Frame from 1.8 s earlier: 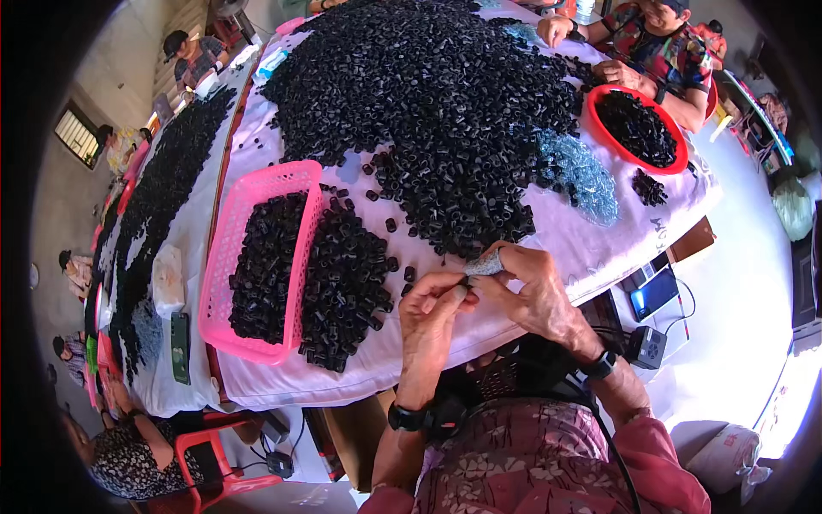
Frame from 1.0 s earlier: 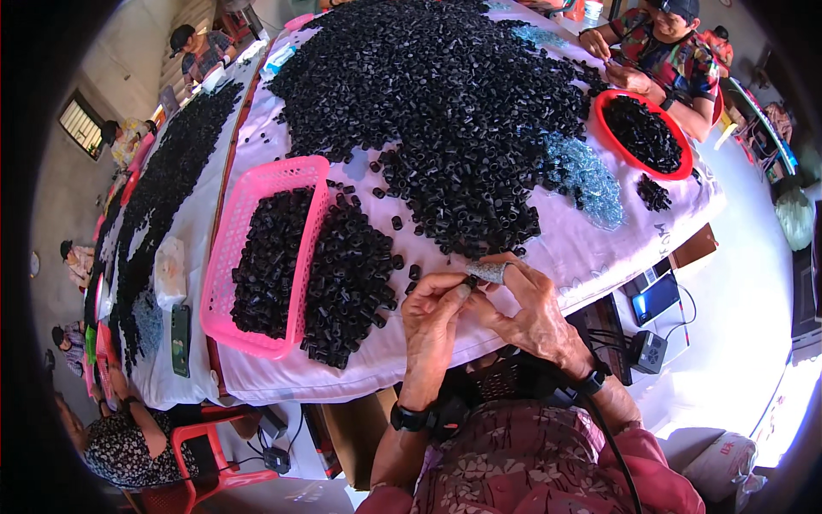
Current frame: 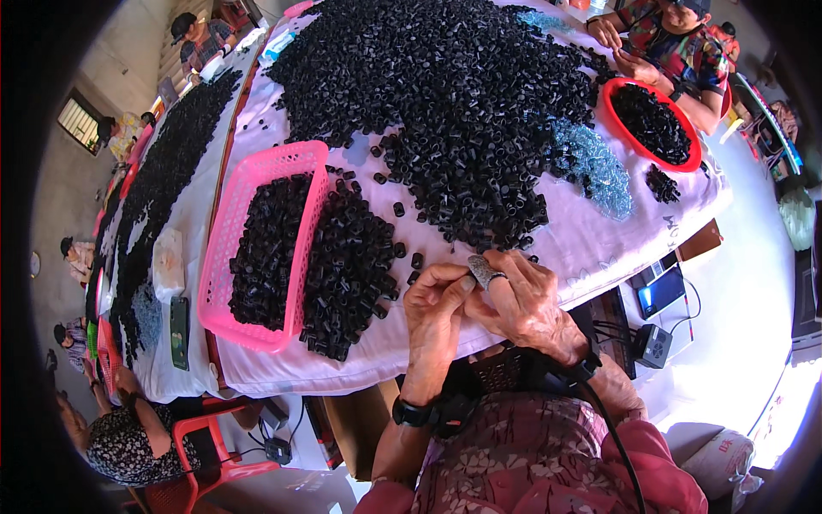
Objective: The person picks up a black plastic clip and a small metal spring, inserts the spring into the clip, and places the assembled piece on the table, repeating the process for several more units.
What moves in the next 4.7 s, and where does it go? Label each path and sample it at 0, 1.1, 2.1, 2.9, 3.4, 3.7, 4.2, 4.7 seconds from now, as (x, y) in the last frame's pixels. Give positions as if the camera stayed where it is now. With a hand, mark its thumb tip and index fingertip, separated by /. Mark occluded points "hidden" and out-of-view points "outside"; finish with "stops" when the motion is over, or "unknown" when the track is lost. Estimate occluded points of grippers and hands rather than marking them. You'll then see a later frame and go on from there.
left hand: (468, 283)/(467, 273) (475, 280)/(475, 270) (482, 287)/(476, 272) (477, 284)/(478, 273) (476, 280)/(477, 266) (476, 282)/(480, 273) (482, 283)/(484, 278) (483, 286)/(483, 281)
right hand: (481, 290)/(495, 283) (499, 281)/(508, 275) (514, 276)/(509, 259) (503, 279)/(499, 265) (501, 275)/(499, 259) (497, 276)/(502, 269) (504, 276)/(516, 274) (508, 281)/(505, 275)

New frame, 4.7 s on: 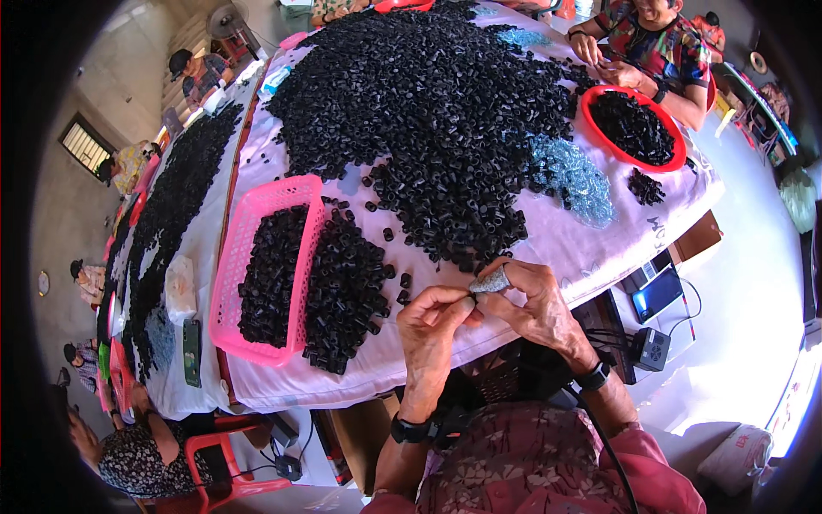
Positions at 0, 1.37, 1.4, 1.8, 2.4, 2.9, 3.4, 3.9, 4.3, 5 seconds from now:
left hand: (467, 301)/(466, 296) (466, 304)/(464, 296) (466, 304)/(465, 295) (460, 298)/(460, 285) (456, 291)/(458, 281) (449, 301)/(448, 288) (455, 309)/(451, 292) (460, 301)/(458, 288) (461, 297)/(461, 284) (460, 294)/(458, 279)
right hand: (487, 294)/(485, 289) (472, 319)/(486, 297) (472, 319)/(487, 297) (469, 314)/(479, 286) (466, 304)/(476, 280) (469, 300)/(462, 278) (472, 299)/(471, 284) (474, 298)/(476, 282) (477, 291)/(480, 277) (477, 286)/(474, 274)

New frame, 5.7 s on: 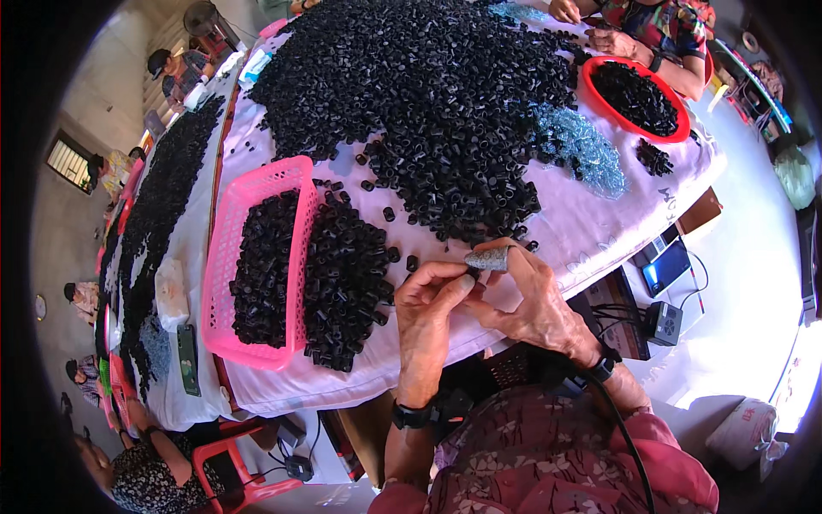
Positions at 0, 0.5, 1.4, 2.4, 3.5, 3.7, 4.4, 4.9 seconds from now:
right hand: (476, 302)/(483, 264) (471, 302)/(483, 272) (476, 300)/(485, 277) (478, 303)/(484, 274) (485, 303)/(493, 274) (485, 302)/(493, 274) (486, 304)/(497, 284) (490, 291)/(479, 265)

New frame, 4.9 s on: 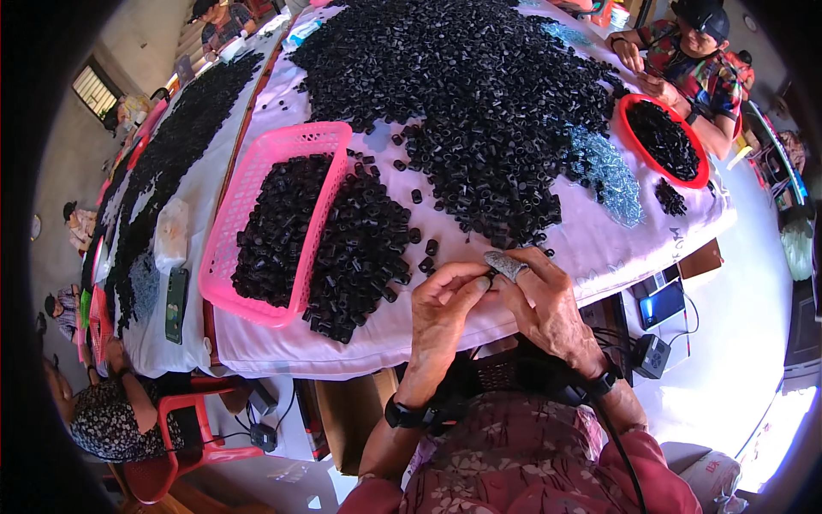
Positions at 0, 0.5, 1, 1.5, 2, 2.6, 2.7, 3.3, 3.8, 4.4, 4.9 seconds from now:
black plastic clip: (491, 275) (493, 287) (491, 287) (495, 293) (478, 282) (458, 253) (460, 255) (462, 259) (464, 264) (465, 272) (468, 270)
left hand: (483, 281)/(484, 266) (488, 297)/(487, 280) (485, 301)/(482, 282) (488, 303)/(489, 289) (473, 291)/(474, 278) (453, 263)/(453, 248) (454, 263)/(455, 250) (455, 265)/(455, 252) (456, 273)/(459, 255) (462, 282)/(460, 263) (464, 279)/(464, 261)
right hand: (503, 288)/(498, 261) (505, 291)/(506, 273) (506, 292)/(506, 275) (512, 299)/(519, 294) (497, 282)/(509, 275) (477, 250)/(483, 243) (475, 250)/(481, 248) (475, 257)/(474, 245) (478, 264)/(475, 249) (479, 271)/(477, 259) (483, 272)/(478, 256)

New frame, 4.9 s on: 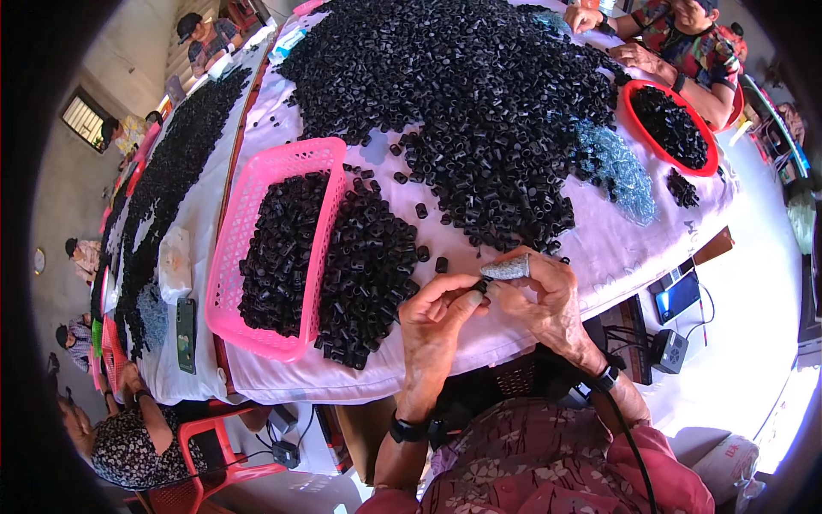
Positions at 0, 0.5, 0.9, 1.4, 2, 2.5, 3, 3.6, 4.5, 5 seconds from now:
black plastic clip: (480, 287) (480, 287) (485, 296) hidden hidden (508, 293) (508, 306) (506, 305) hidden hidden
left hand: (477, 296)/(475, 276) (474, 294)/(476, 281) (479, 305)/(476, 289) (498, 298)/(496, 259) (465, 276)/(507, 289) (497, 303)/(496, 286) (503, 312)/(500, 298) (509, 317)/(503, 299) (304, 275)/(296, 254) (433, 291)/(434, 278)
right hand: (496, 288)/(490, 272) (482, 311)/(493, 280) (484, 314)/(497, 287) (481, 324)/(507, 302) (477, 325)/(504, 318) (506, 308)/(517, 278) (510, 316)/(530, 311) (609, 241)/(604, 237) (599, 239)/(596, 241) (595, 239)/(591, 237)

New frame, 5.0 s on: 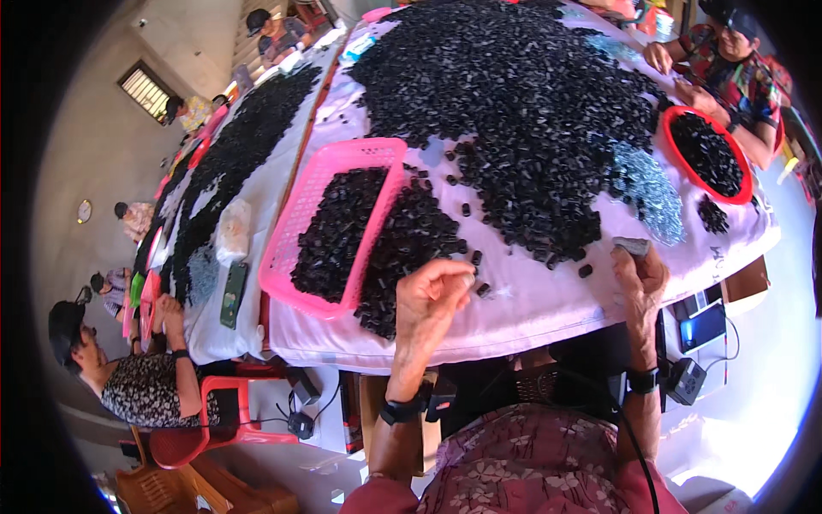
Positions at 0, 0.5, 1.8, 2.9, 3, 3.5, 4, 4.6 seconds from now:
left hand: (469, 279)/(472, 268) (472, 266)/(463, 243) (488, 265)/(502, 254) (532, 292)/(535, 286) (545, 294)/(542, 294) (569, 299)/(574, 297) (447, 250)/(456, 238) (502, 237)/(504, 190)

